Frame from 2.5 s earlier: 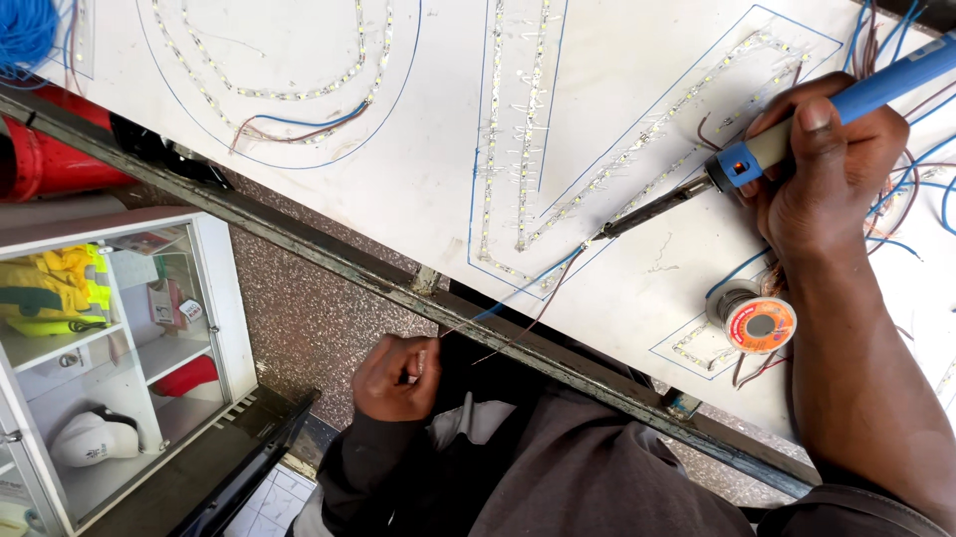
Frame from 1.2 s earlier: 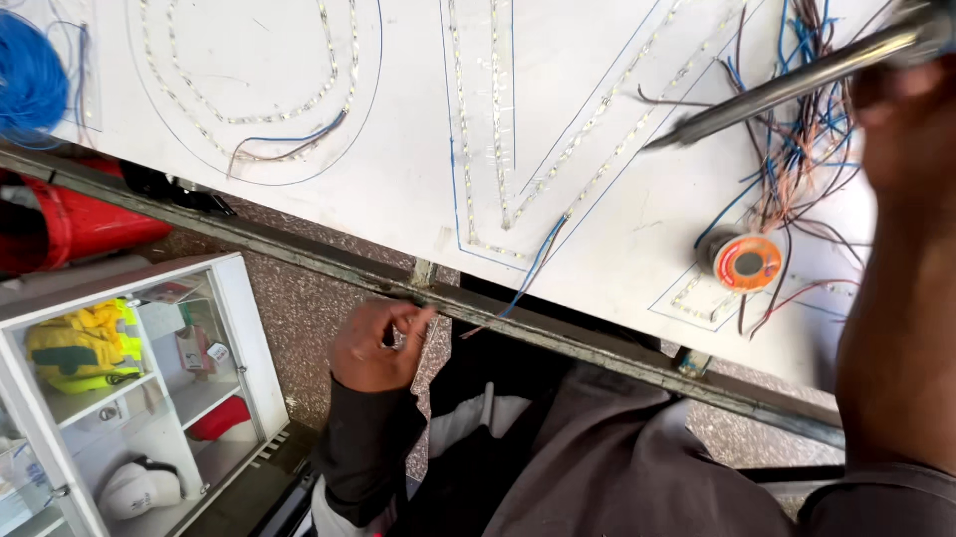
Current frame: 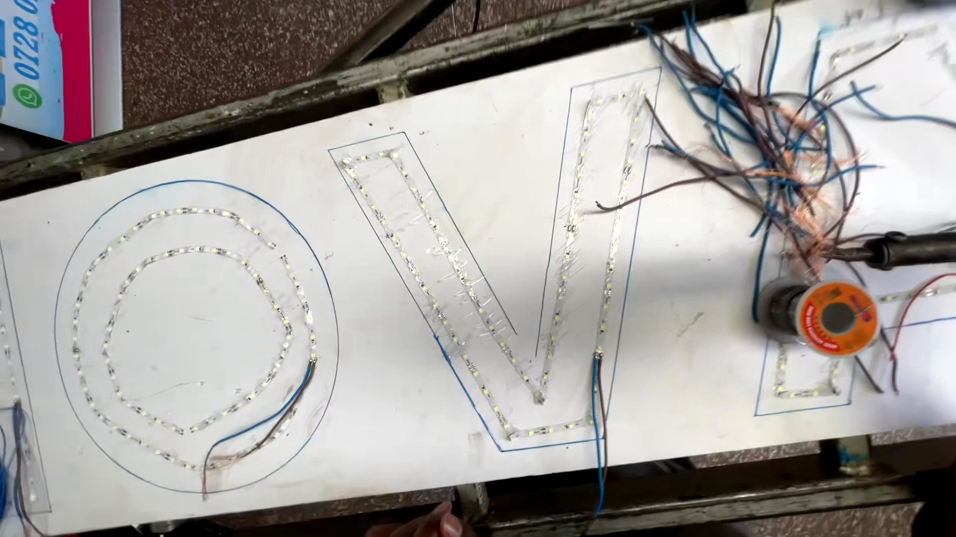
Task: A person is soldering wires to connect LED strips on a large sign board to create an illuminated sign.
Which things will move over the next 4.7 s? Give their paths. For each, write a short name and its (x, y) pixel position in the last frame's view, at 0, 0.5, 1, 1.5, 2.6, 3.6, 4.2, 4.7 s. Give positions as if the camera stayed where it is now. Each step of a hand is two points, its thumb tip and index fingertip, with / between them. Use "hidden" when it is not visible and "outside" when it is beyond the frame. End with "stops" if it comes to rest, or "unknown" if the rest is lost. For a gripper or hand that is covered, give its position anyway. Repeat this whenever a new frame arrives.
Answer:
blue-handled soldering iron: hidden hidden (874, 251) outside outside outside outside outside
blue and brown lead wire pair: (600, 425) (600, 425) (600, 425) (600, 425) (573, 456) (614, 490) (621, 453) (586, 435)

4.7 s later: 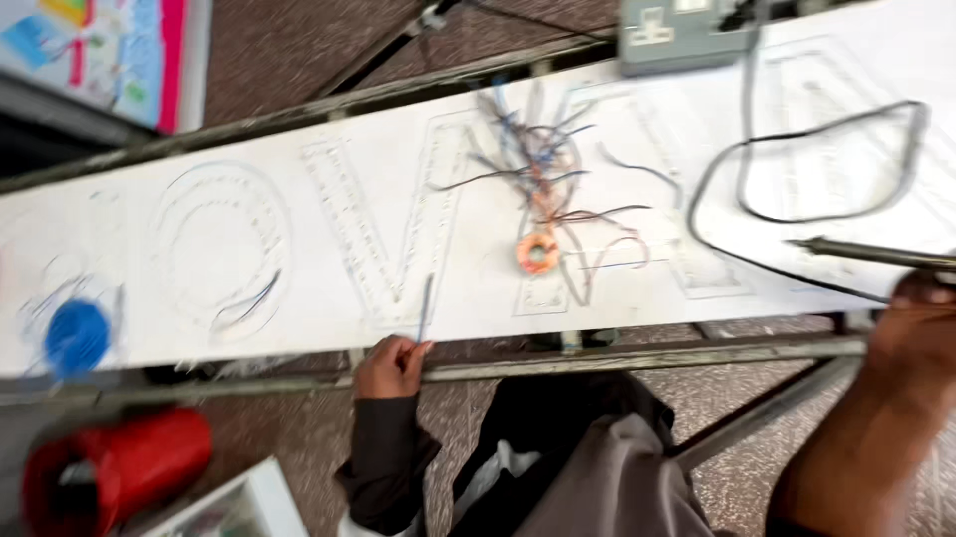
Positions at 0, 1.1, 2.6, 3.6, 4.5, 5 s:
blue-handled soldering iron: (889, 257) outside hidden outside (932, 101) (896, 126)
orange solder spool: (538, 252) (527, 243) (651, 200) (762, 217) stops
bunch of blue and brown wire pieces: (538, 164) (538, 164) (538, 164) (538, 164) (532, 153) (515, 160)
left hand: (426, 346)/(407, 370) (543, 256)/(527, 220) (676, 212)/(660, 169) (631, 268)/(633, 261) (621, 259)/(611, 204) (530, 234)/(540, 234)
right hand: outside outside outside outside outside/(954, 97) outside/(905, 128)

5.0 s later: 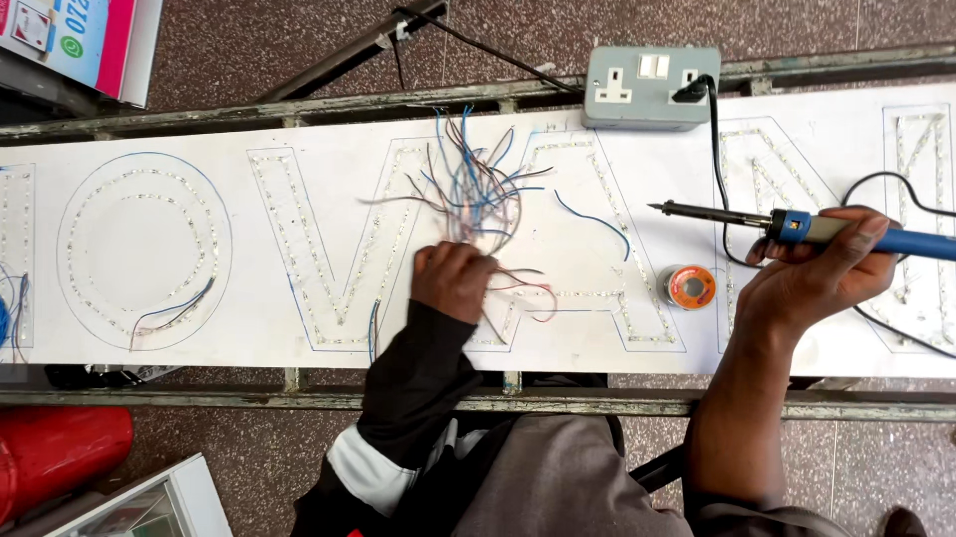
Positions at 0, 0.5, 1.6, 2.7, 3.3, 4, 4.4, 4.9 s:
blue-handled soldering iron: (814, 228) (828, 235) (821, 227) (864, 323) outside (920, 320) (877, 242) (857, 260)
bunch of blue and brown wire pieces: (475, 191) (448, 198) (446, 214) stops
short blue wire piece: (597, 219) (597, 219) (520, 280) (444, 285) (430, 303) (465, 305) stops
left hand: (482, 270)/(491, 272) (432, 298)/(442, 265) (522, 318)/(502, 269) (494, 358)/(484, 315) (469, 344)/(457, 327) (485, 350)/(487, 331) (485, 339)/(450, 318) (482, 340)/(467, 314)
right hand: (881, 222)/(822, 229) (897, 231)/(837, 237) (896, 222)/(842, 224) (934, 338)/(887, 328) outside outside/(928, 312) (951, 230)/(872, 245) (925, 241)/(853, 249)

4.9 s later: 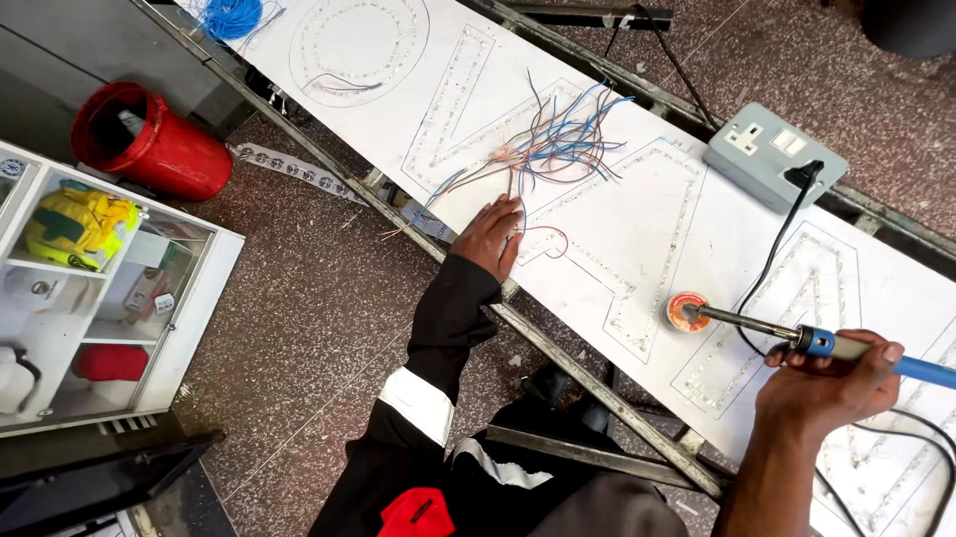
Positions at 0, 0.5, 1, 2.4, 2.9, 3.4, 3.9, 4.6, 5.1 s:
blue-handled soldering iron: (836, 346) (848, 347) (883, 362) (929, 388) (869, 379) (841, 356) (832, 350) (720, 216) (643, 218)
orange solder spool: (689, 312) (689, 312) (689, 312) (559, 269) (503, 246) (526, 267) (547, 254) (551, 257) (554, 270)
left hand: (518, 235)/(523, 211) (519, 232)/(523, 209) (522, 230)/(527, 203) (590, 281)/(562, 230) (525, 269)/(520, 241) (534, 286)/(539, 255) (569, 270)/(565, 238) (582, 263)/(560, 245) (584, 280)/(564, 256)
right hand: (898, 350)/(841, 343) (904, 350)/(841, 347) (945, 364)/(877, 359) outside/(931, 392) (929, 406)/(886, 391) (897, 369)/(844, 357) (888, 363)/(835, 348) (716, 234)/(723, 217) (622, 231)/(618, 215)

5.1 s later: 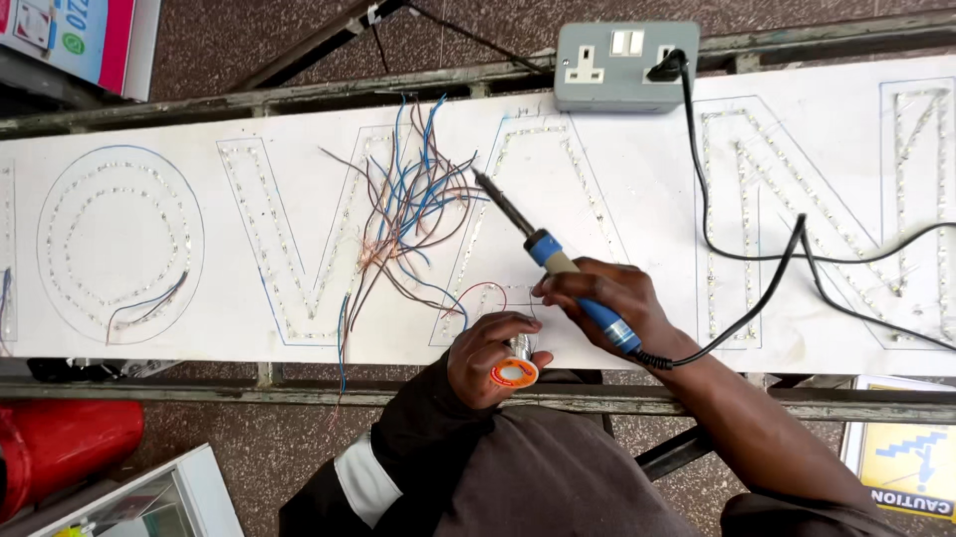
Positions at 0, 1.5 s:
blue-handled soldering iron: (562, 268) (599, 334)
orange solder spool: (514, 367) (530, 453)
left hand: (550, 354)/(514, 352) (567, 451)/(520, 451)
right hand: (551, 296)/(536, 287) (563, 370)/(568, 360)

